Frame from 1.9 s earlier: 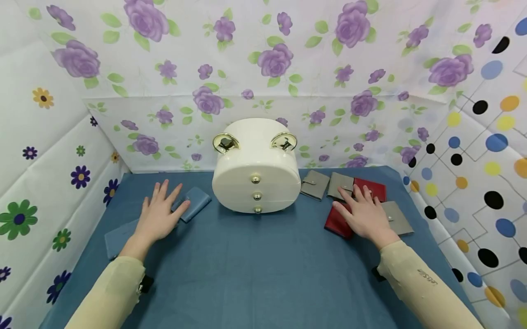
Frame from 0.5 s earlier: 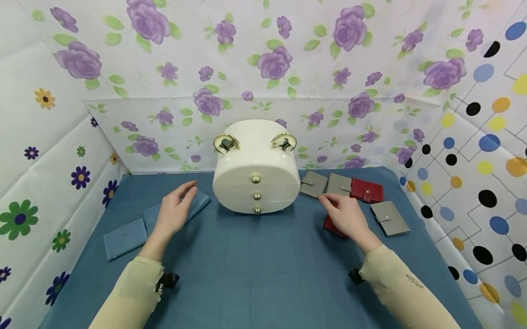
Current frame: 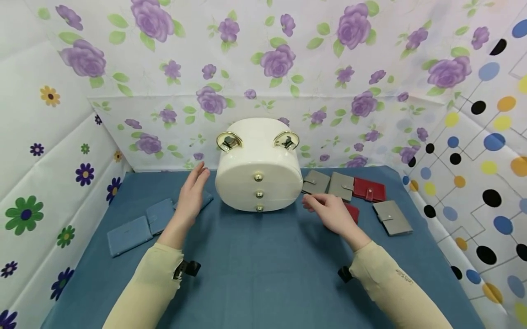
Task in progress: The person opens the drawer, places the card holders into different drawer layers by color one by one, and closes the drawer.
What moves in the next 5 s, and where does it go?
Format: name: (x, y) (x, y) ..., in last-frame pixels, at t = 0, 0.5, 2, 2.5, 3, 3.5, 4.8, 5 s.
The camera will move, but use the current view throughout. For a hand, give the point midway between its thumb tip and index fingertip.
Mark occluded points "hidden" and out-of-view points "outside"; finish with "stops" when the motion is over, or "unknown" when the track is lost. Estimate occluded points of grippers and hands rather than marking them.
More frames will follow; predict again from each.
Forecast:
left hand: (205, 165) (210, 153) (221, 151) (223, 150) (230, 150) (234, 155) stops
right hand: (299, 198) (276, 198) (260, 176) (260, 174) (254, 174) stops

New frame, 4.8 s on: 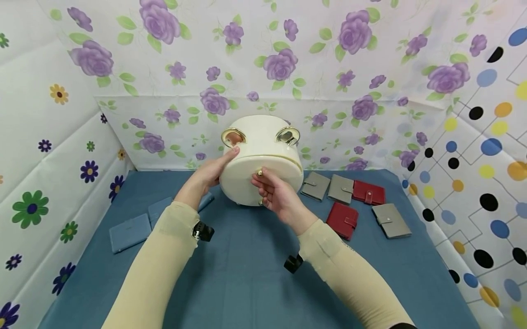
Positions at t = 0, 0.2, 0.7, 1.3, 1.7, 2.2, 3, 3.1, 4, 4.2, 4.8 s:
cream top drawer with gold knob: (261, 168) (261, 169) (261, 172) (262, 176) (262, 178) (261, 183) (260, 186) stops
right hand: (255, 171) (255, 174) (256, 179) (256, 185) (257, 189) (255, 196) (255, 201) (255, 201) (259, 230) (272, 233) (309, 217)

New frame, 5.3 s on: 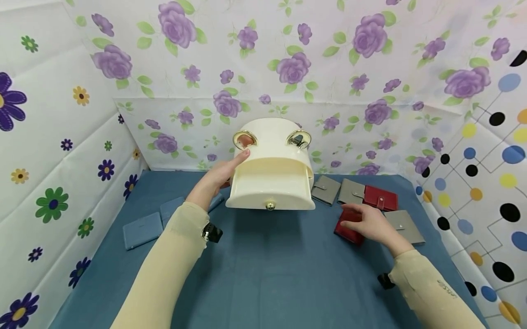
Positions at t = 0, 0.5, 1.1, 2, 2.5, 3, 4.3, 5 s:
red card holder: (349, 226) (349, 226) (350, 225) (348, 225) (348, 225) (348, 227) (346, 225) (350, 210)
right hand: (336, 212) (344, 219) (344, 224) (343, 224) (343, 224) (342, 226) (338, 220) (341, 207)

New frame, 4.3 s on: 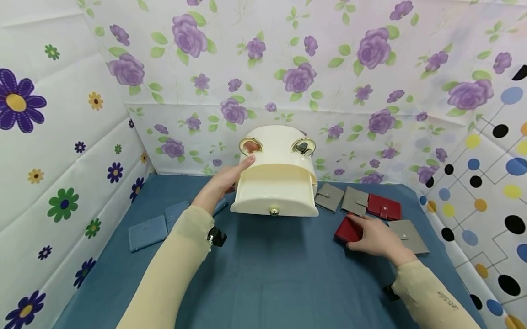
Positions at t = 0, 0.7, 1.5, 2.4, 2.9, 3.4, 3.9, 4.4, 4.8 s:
red card holder: (350, 230) (354, 215) (349, 195) (319, 185) (300, 185) (285, 184) (273, 185) (270, 184) (268, 189)
right hand: (341, 227) (345, 214) (339, 195) (310, 187) (292, 186) (276, 186) (265, 186) (261, 186) (263, 182)

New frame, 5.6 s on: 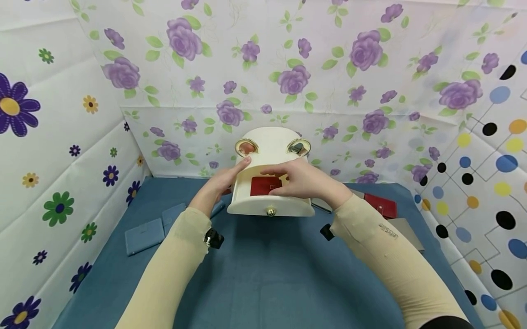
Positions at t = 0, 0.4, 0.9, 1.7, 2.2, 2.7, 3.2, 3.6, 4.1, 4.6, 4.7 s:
right hand: (262, 183) (263, 184) (263, 183) (294, 175) (321, 177) (341, 187) (360, 194) (366, 199) stops

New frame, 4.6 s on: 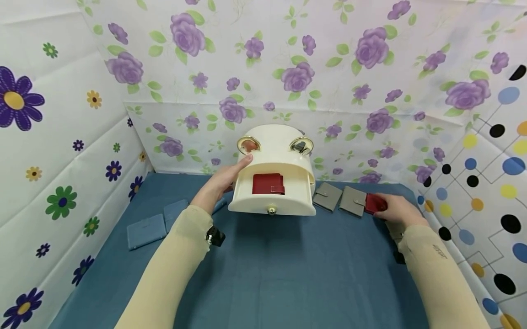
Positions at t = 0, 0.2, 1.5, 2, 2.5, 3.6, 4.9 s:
red card holder: (378, 204) (378, 204) (374, 203) (374, 204) (373, 203) (376, 199) (366, 185)
right hand: (368, 202) (369, 202) (369, 204) (370, 203) (368, 202) (370, 199) (357, 184)

